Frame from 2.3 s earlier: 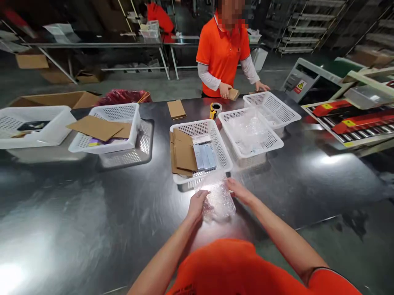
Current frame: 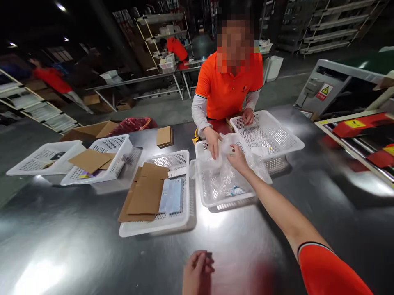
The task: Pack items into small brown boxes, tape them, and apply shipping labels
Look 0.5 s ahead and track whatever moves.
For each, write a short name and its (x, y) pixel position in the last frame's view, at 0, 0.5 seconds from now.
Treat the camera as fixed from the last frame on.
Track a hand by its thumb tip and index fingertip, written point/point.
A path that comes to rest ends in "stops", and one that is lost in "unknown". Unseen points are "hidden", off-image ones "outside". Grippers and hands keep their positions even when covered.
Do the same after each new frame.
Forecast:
clear bubble wrap pouch: (249, 165) (265, 172)
left hand: (206, 251)/(208, 255) (199, 179)/(202, 170)
right hand: (228, 155)/(230, 147) (232, 157)/(238, 151)

